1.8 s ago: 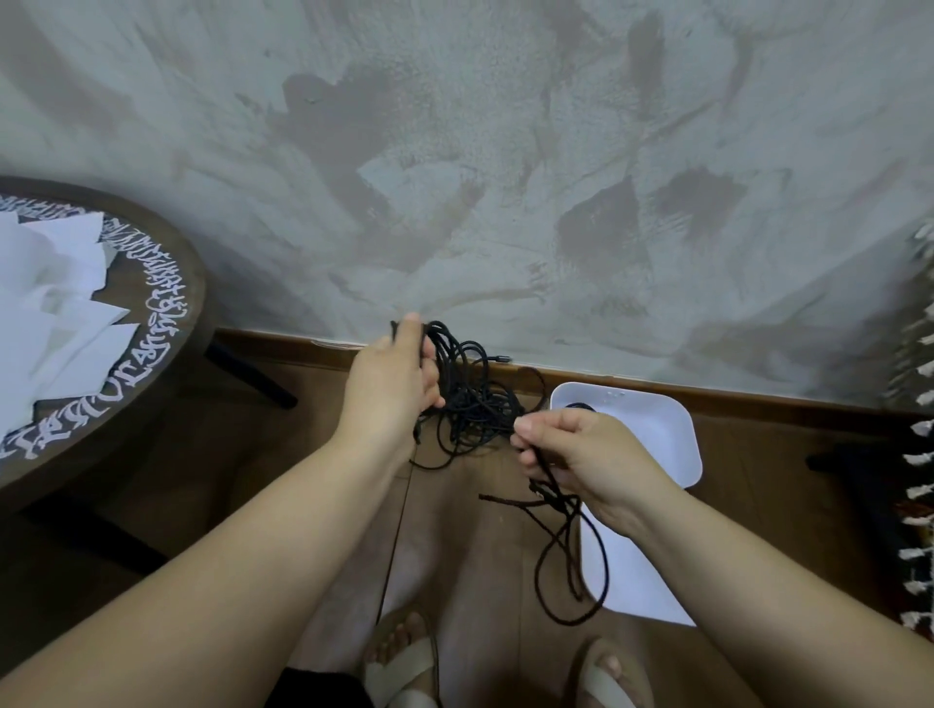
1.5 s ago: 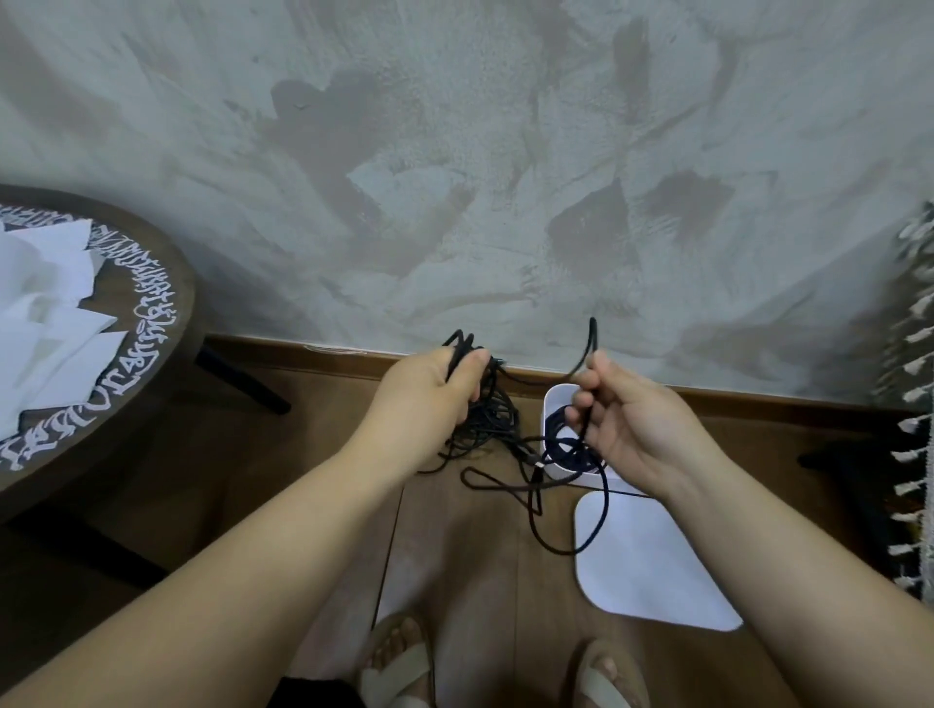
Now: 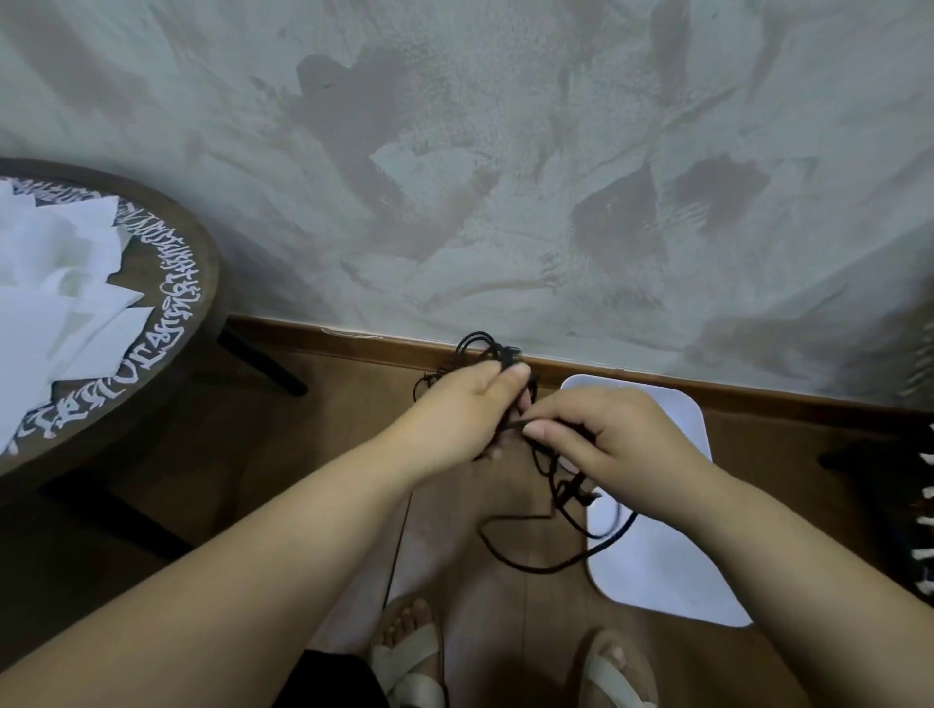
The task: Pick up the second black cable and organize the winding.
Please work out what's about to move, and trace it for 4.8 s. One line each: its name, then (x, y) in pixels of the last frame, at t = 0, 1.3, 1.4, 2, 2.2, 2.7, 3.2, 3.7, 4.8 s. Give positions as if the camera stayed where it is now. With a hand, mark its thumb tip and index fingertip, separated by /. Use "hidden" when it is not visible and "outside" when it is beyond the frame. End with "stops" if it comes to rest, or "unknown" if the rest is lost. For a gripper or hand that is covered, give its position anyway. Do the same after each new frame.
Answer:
black USB cable: (514, 412) (467, 342) (463, 345) (523, 402) (533, 385) (478, 347) (500, 355) (505, 349) (450, 342)
left hand: (525, 358)/(521, 406) (445, 273)/(432, 323) (442, 276)/(429, 322) (529, 358)/(492, 403) (526, 320)/(500, 380) (452, 280)/(456, 332) (468, 288)/(468, 339) (467, 276)/(471, 326) (412, 273)/(423, 314)
right hand: (524, 418)/(508, 428) (574, 365)/(557, 372) (586, 349)/(569, 353) (623, 334)/(597, 347) (580, 390)/(569, 385) (518, 452)/(484, 462) (520, 435)/(516, 422) (513, 418)/(508, 401) (514, 449)/(499, 435)

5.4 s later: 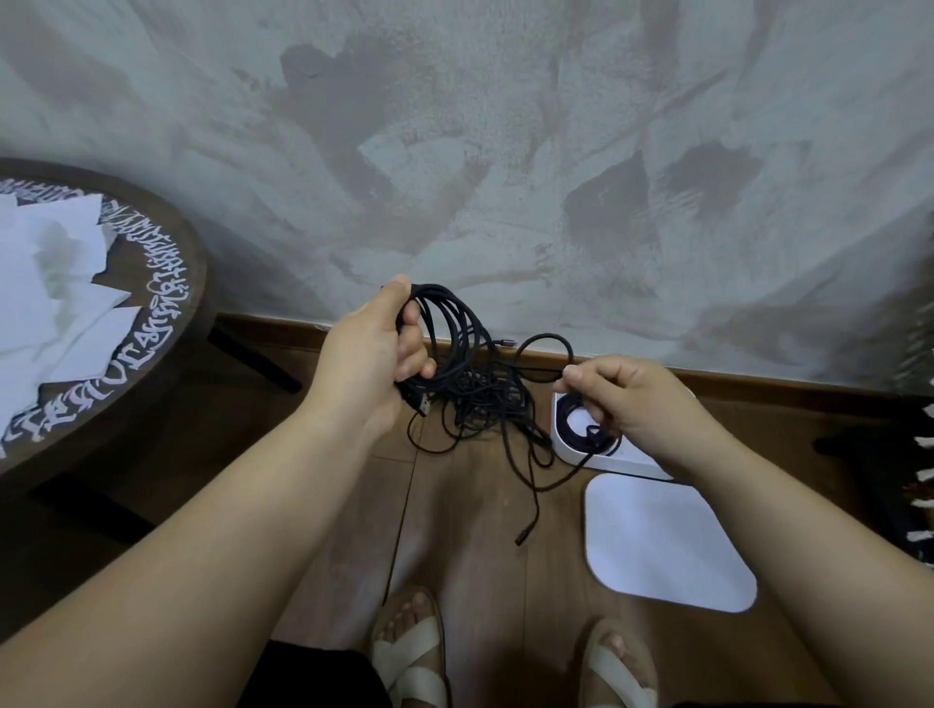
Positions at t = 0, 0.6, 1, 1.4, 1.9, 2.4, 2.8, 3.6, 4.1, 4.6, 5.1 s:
black USB cable: (442, 343) (461, 338) (451, 320) (506, 324) (416, 326) (498, 302) (436, 291) (454, 351) (557, 415) (496, 355) (465, 336)
left hand: (407, 276)/(415, 314) (430, 274)/(437, 318) (415, 243)/(423, 296) (462, 239)/(472, 299) (359, 268)/(383, 295) (458, 225)/(466, 293) (368, 227)/(396, 262) (415, 285)/(434, 320) (554, 330)/(549, 396) (482, 264)/(477, 336) (426, 250)/(429, 310)
right hand: (563, 364)/(553, 391) (568, 485)/(564, 488) (614, 461)/(614, 452) (533, 363)/(492, 389) (533, 399)/(546, 403) (664, 335)/(643, 348) (543, 461)/(572, 500) (540, 429)/(545, 456) (579, 313)/(572, 347) (563, 377)/(550, 388) (573, 426)/(565, 423)

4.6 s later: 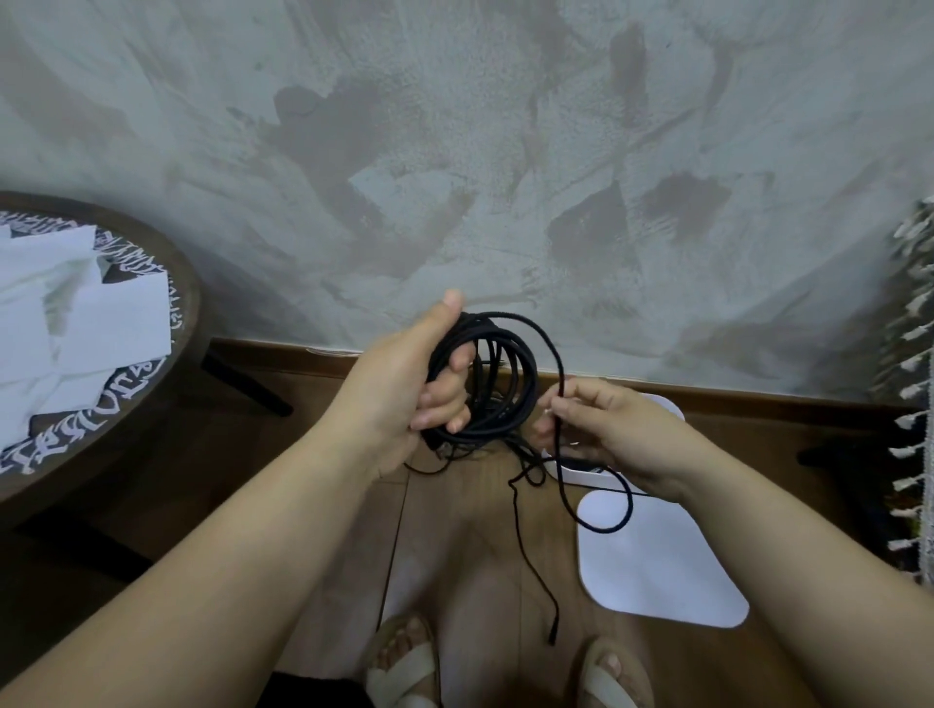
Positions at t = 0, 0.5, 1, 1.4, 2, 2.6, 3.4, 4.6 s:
black USB cable: (483, 380) (454, 361) (527, 379) (448, 362) (417, 348) (442, 362) (484, 397) (534, 443)
left hand: (468, 296)/(464, 364) (414, 282)/(417, 339) (491, 298)/(482, 368) (414, 293)/(416, 342) (370, 277)/(375, 325) (404, 292)/(404, 339) (480, 346)/(490, 394) (531, 339)/(519, 395)
right hand: (548, 399)/(536, 410) (561, 445)/(553, 443) (529, 445)/(535, 450) (612, 356)/(611, 345) (548, 468)/(565, 492) (573, 396)/(549, 411) (460, 449)/(442, 445) (534, 348)/(511, 394)

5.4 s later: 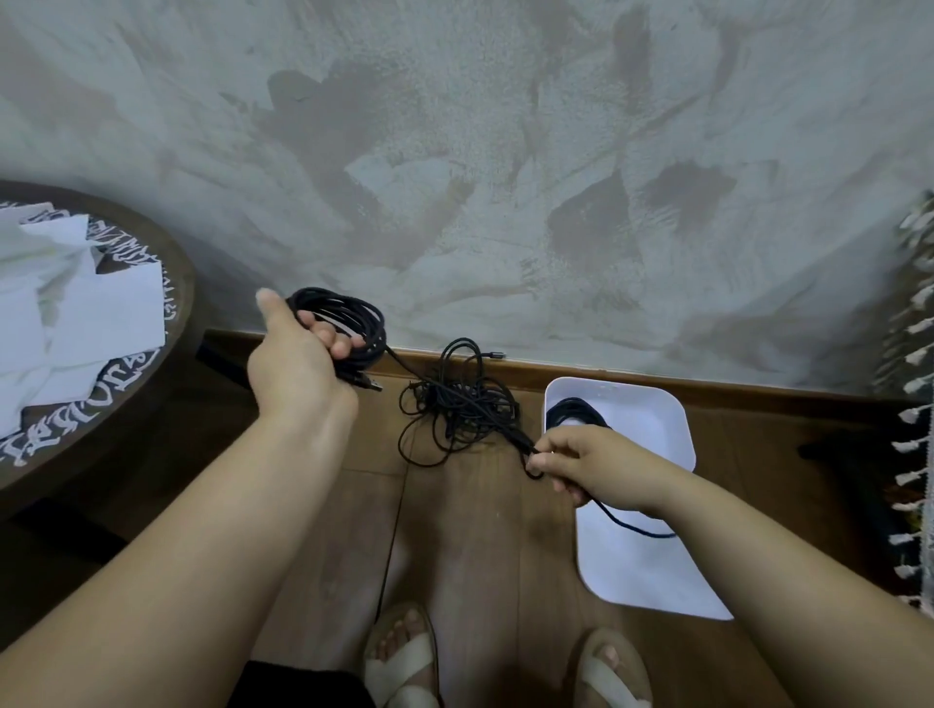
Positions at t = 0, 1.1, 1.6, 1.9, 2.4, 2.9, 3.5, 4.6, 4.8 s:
black USB cable: (340, 334) (524, 433) (434, 360) (421, 363) (521, 460) (530, 483) (539, 417) (517, 426) (523, 413)
left hand: (267, 286)/(312, 313) (514, 337)/(518, 406) (387, 291)/(397, 329) (375, 294)/(396, 335) (529, 363)/(534, 439) (581, 410)/(551, 461) (525, 368)/(529, 391) (513, 378)/(516, 384) (518, 368)/(519, 345)
right hand: (527, 455)/(529, 471) (530, 344)/(548, 366) (565, 374)/(548, 399) (533, 451)/(541, 460) (496, 447)/(508, 441) (510, 433)/(509, 426) (542, 348)/(566, 399) (521, 432)/(507, 393) (543, 423)/(515, 373)

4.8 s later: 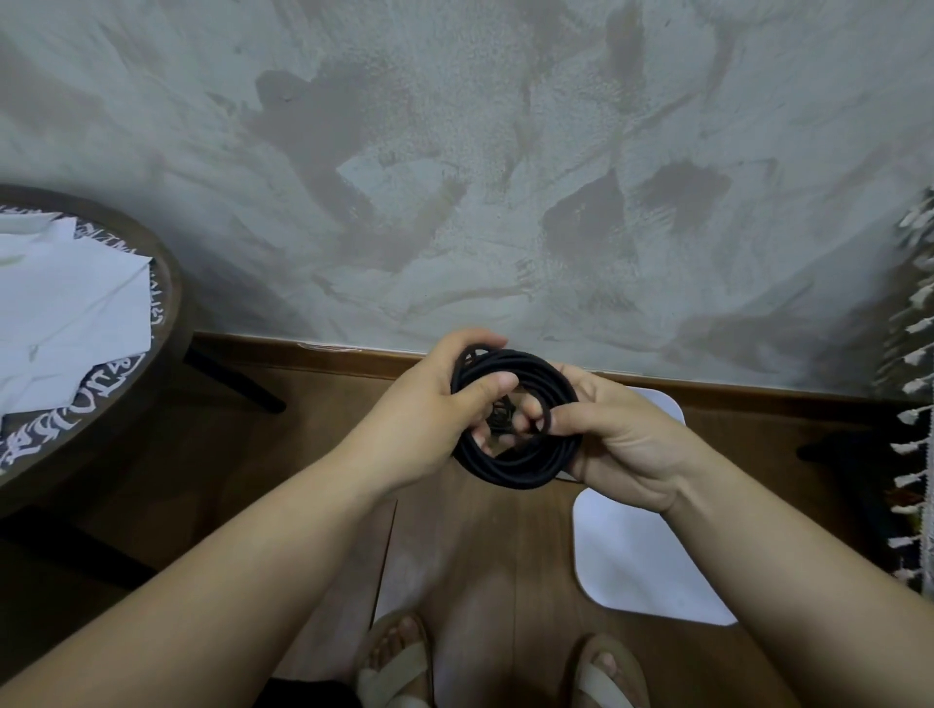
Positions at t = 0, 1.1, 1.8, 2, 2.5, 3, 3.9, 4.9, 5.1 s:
black USB cable: (512, 419) (479, 410) (503, 417) (502, 415) (502, 392) (511, 394) (492, 409) (498, 418) (483, 422)
left hand: (507, 372)/(509, 350) (468, 366)/(473, 382) (501, 372)/(515, 359) (500, 372)/(503, 349) (479, 368)/(490, 374) (518, 356)/(500, 374) (485, 345)/(492, 360) (487, 326)/(471, 383) (480, 341)/(467, 378)
right hand: (532, 429)/(504, 378) (553, 379)/(554, 371) (530, 385)/(503, 390) (512, 386)/(512, 407) (512, 373)/(502, 377) (532, 421)/(511, 380) (486, 400)/(484, 360) (555, 383)/(518, 411) (515, 388)/(489, 410)

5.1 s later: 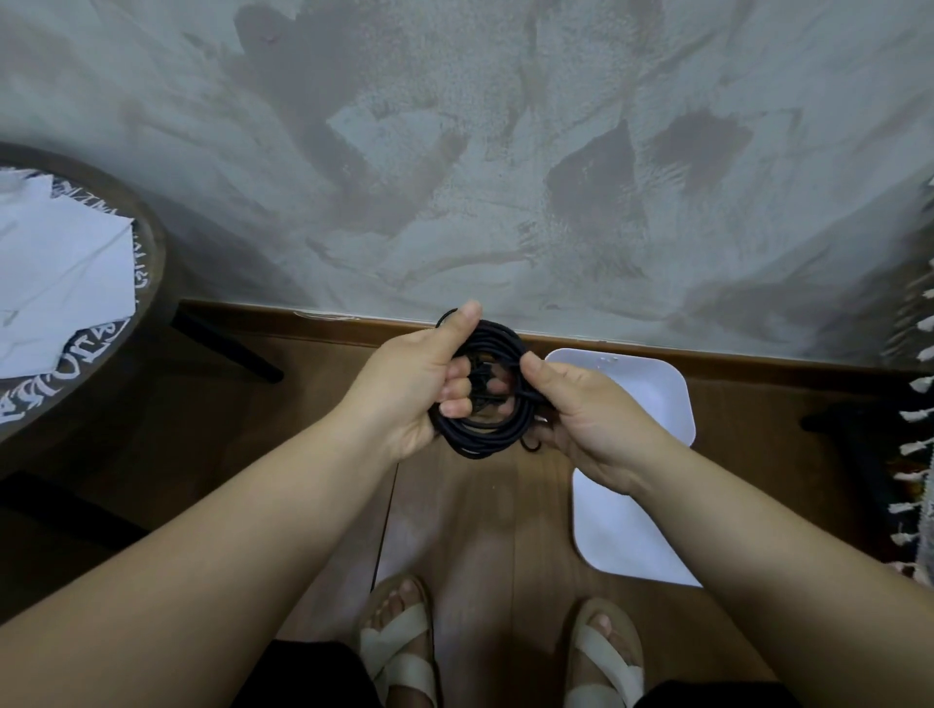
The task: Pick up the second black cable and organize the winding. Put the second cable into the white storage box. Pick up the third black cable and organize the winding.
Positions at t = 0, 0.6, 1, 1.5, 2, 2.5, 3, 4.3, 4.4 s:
black USB cable: (483, 388) (545, 433) (581, 396) (577, 410) stops
tangled black cable: (476, 370) (476, 370) (476, 370) (476, 370) (476, 370) (476, 370) (447, 380) (490, 447) (492, 430)
left hand: (480, 303)/(467, 343) (528, 392)/(541, 402) (580, 362)/(571, 359) (566, 392)/(554, 371) (571, 402)/(558, 375) (507, 395)/(507, 384) (453, 398)/(430, 372) (470, 399)/(473, 303) (472, 407)/(483, 300)
right hand: (517, 353)/(489, 376) (559, 401)/(545, 412) (602, 386)/(600, 385) (592, 388)/(597, 389) (584, 405)/(596, 391) (528, 402)/(524, 392) (473, 382)/(476, 371) (540, 463)/(534, 439) (583, 398)/(581, 373)

